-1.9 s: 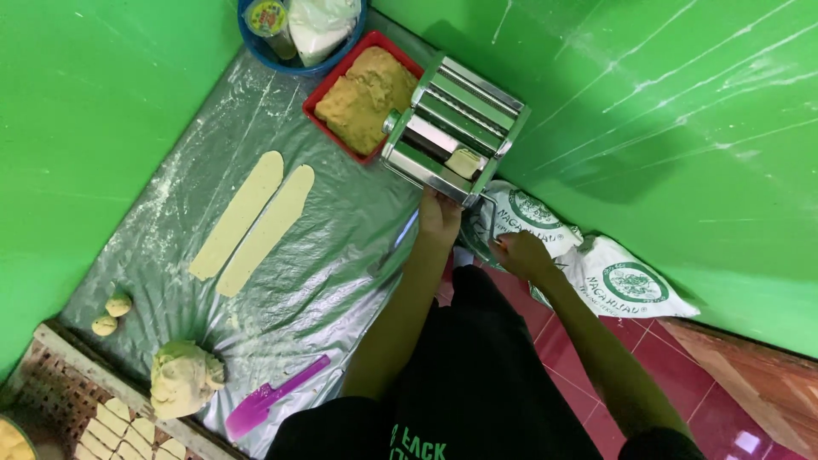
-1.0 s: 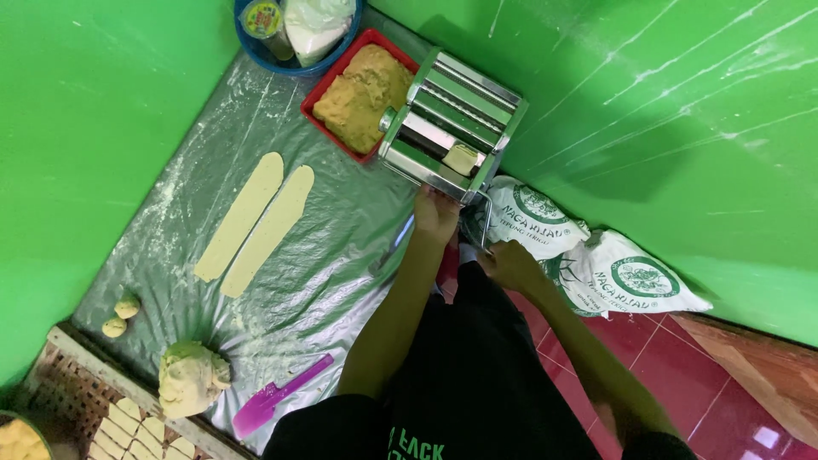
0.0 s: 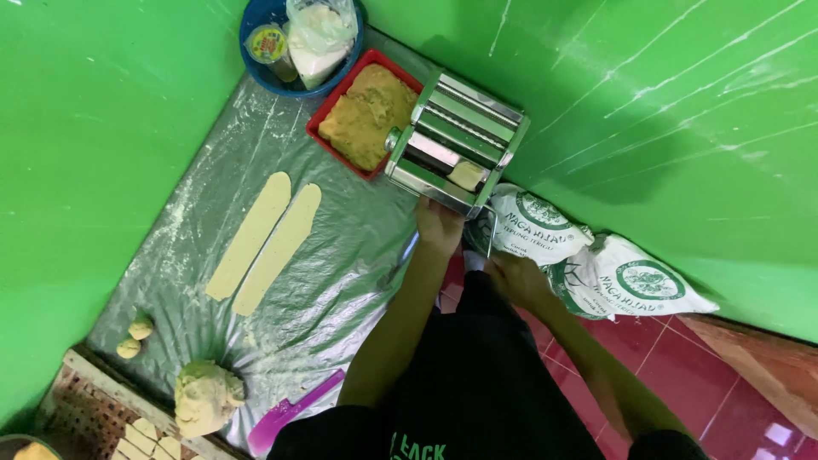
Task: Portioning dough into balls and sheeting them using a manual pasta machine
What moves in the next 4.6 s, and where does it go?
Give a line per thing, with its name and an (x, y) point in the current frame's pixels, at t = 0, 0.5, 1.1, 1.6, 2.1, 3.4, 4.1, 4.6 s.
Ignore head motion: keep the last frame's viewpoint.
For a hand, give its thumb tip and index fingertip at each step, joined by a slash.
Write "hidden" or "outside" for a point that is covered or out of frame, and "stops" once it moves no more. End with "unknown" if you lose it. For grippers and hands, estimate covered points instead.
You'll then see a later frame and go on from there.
metal crank with orange handle: (489, 250) (498, 269) (514, 270) (545, 230) (552, 188) (505, 256) (546, 185) (518, 199)
pale dough piece (strip): (467, 175) (467, 175) (467, 175) (467, 175) (467, 175) (466, 176) (448, 194) (447, 209)
left hand: (422, 189)/(436, 189) (430, 181)/(441, 182) (431, 187)/(441, 190) (435, 189)/(444, 189) (440, 199)/(445, 191) (437, 207)/(438, 203) (434, 213)/(438, 208) (430, 224)/(431, 222)
right hand: (486, 269)/(496, 271) (508, 279)/(503, 279) (517, 277)/(528, 283) (551, 237)/(564, 239) (563, 184)/(570, 186) (508, 274)/(523, 284) (568, 181)/(572, 181) (525, 193)/(535, 205)

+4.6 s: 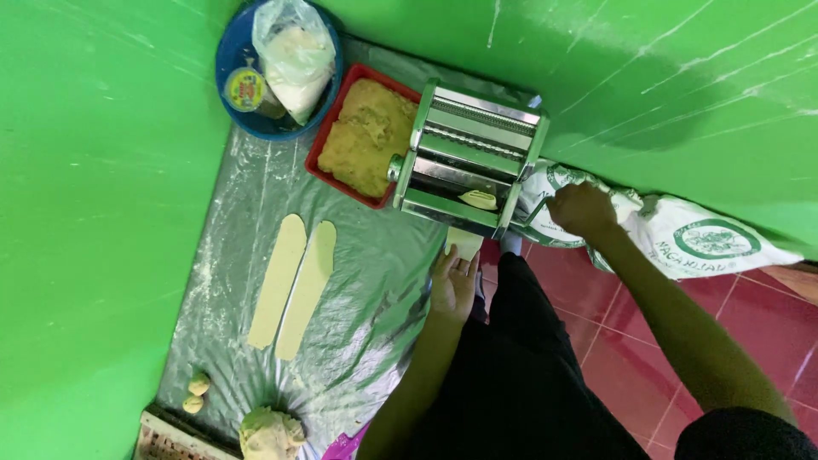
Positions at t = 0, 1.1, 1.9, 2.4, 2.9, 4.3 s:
metal crank with orange handle: (542, 204) (538, 268) (550, 183) (521, 225) (520, 266) (532, 215)
pale dough piece (strip): (464, 241) (457, 255) (454, 251) (449, 256) (449, 265) (452, 284)
left hand: (449, 250)/(450, 246) (443, 267)/(442, 262) (438, 278)/(439, 274) (431, 279)/(430, 279) (430, 283)/(425, 295) (422, 313)/(425, 308)
right hand: (549, 199)/(562, 207) (548, 282)/(564, 291) (564, 188)/(568, 189) (527, 230)/(534, 231) (524, 294)/(543, 297) (542, 216)/(554, 221)

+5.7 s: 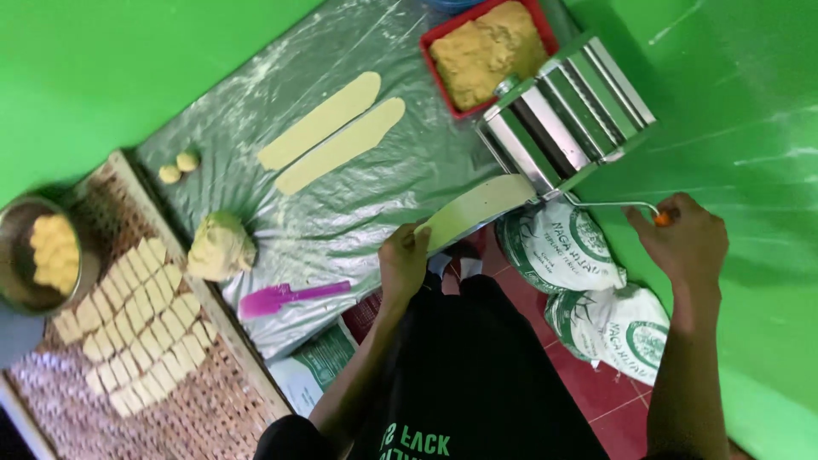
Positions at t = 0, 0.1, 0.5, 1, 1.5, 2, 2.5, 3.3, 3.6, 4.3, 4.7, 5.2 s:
metal crank with orange handle: (639, 204) (625, 194) stops
pale dough piece (strip): (477, 207) (473, 208) (441, 219) (386, 248) (345, 189) (348, 175) (349, 171) (343, 168) (342, 166) (329, 170) stops
left hand: (426, 235)/(423, 228) (425, 232)/(425, 224) (422, 236)/(426, 231) (326, 281)/(332, 275) (279, 225)/(285, 222) (285, 203)/(288, 203) (286, 197)/(286, 198) (284, 195)/(277, 198) (282, 195)/(275, 199) (188, 233)/(175, 229) stops
right hand: (631, 215)/(662, 218) (628, 219)/(664, 208) (492, 226)/(438, 243) (450, 193)/(433, 198) (400, 132)/(402, 140) (398, 123)/(406, 129) (400, 124)/(405, 126) (396, 128)/(397, 120) (398, 128)/(399, 119) (309, 184)/(301, 174) (202, 187)/(192, 172) (161, 178)/(142, 156)

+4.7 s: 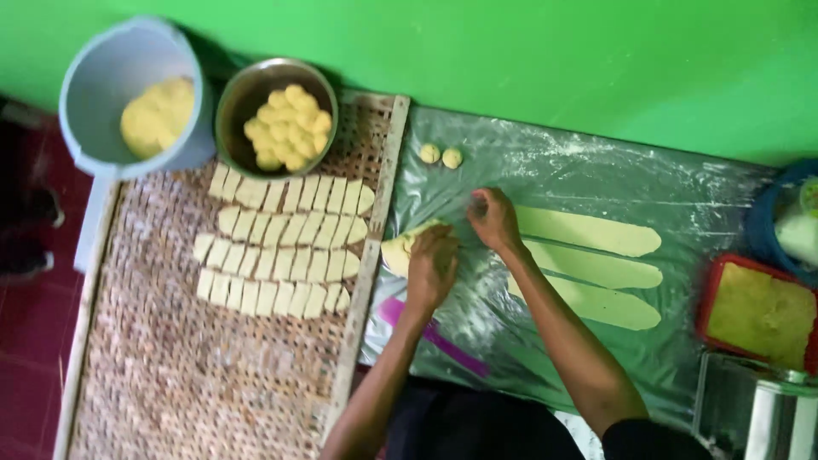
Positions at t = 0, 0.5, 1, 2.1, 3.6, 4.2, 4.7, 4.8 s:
small dough ball: (451, 157) (460, 164) (502, 250) (559, 387) (569, 389) (550, 375) (550, 366) (558, 370)
left hand: (453, 255)/(456, 241) (448, 252)/(455, 243) (446, 258)/(450, 245) (595, 450)/(582, 429) (591, 392)/(599, 396) (552, 357)/(568, 402) (575, 362)/(575, 378) (576, 363)/(588, 372)
right hand: (468, 210)/(473, 195) (446, 174)/(454, 152) (487, 260)/(498, 243) (546, 429)/(566, 385) (605, 413)/(588, 374) (644, 409)/(627, 385) (633, 411)/(617, 392) (633, 411)/(617, 391)

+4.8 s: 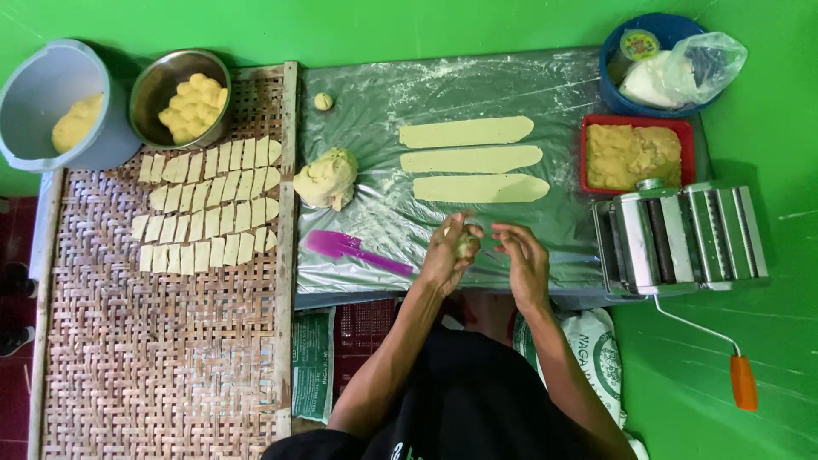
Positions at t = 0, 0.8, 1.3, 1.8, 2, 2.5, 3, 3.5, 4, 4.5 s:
small dough ball: (464, 244) (462, 243) (474, 248) (505, 251) (517, 247) (679, 267) (692, 262) (647, 269) (635, 279) (627, 275)
left hand: (458, 212)/(471, 219) (447, 199)/(456, 236) (441, 210)/(490, 227) (474, 231)/(494, 238) (490, 237)/(506, 240) (574, 283)/(585, 286) (597, 288)/(609, 289) (648, 277)/(648, 276) (644, 286)/(630, 287) (627, 264)/(619, 283)
right hand: (506, 232)/(494, 224) (489, 242)/(485, 225) (484, 235)/(482, 209) (515, 222)/(495, 250) (515, 242)/(515, 225) (666, 269)/(691, 257) (682, 264)/(705, 256) (651, 278)/(670, 261) (603, 274)/(644, 234) (684, 256)/(630, 229)

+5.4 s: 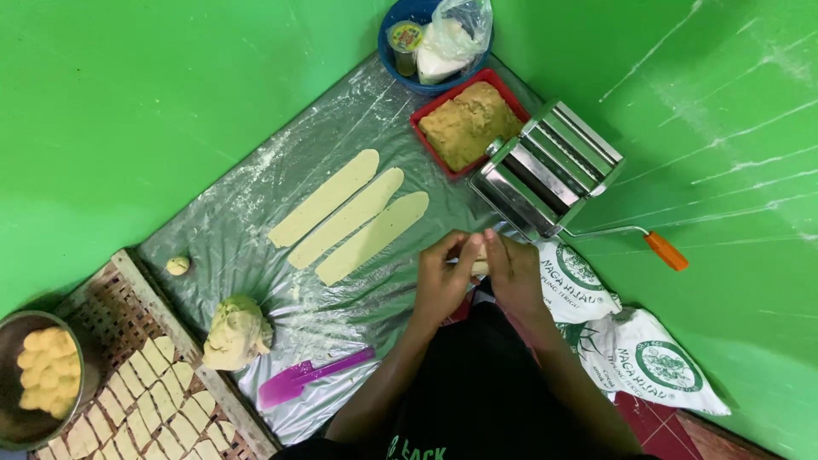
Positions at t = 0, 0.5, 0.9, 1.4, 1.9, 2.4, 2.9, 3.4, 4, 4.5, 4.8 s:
small dough ball: (479, 262) (485, 256) (479, 249) (489, 255) (484, 264) (475, 262) (464, 243) (473, 248) stops
left hand: (476, 239)/(484, 244) (472, 235)/(472, 271) (463, 235)/(480, 227) (480, 246)/(482, 244) (494, 263)/(487, 266) (488, 251)/(480, 268) (470, 232)/(474, 245) (471, 229)/(472, 270) (468, 228)/(470, 267) (476, 234)/(472, 265) (489, 245)/(483, 249)
right hand: (491, 230)/(493, 271) (502, 222)/(491, 258) (498, 227)/(496, 275) (475, 275)/(478, 221) (463, 282)/(463, 231) (459, 260)/(451, 238) (476, 230)/(477, 244) (495, 226)/(492, 264) (483, 230)/(489, 269) (500, 224)/(504, 267) (507, 223)/(506, 268)

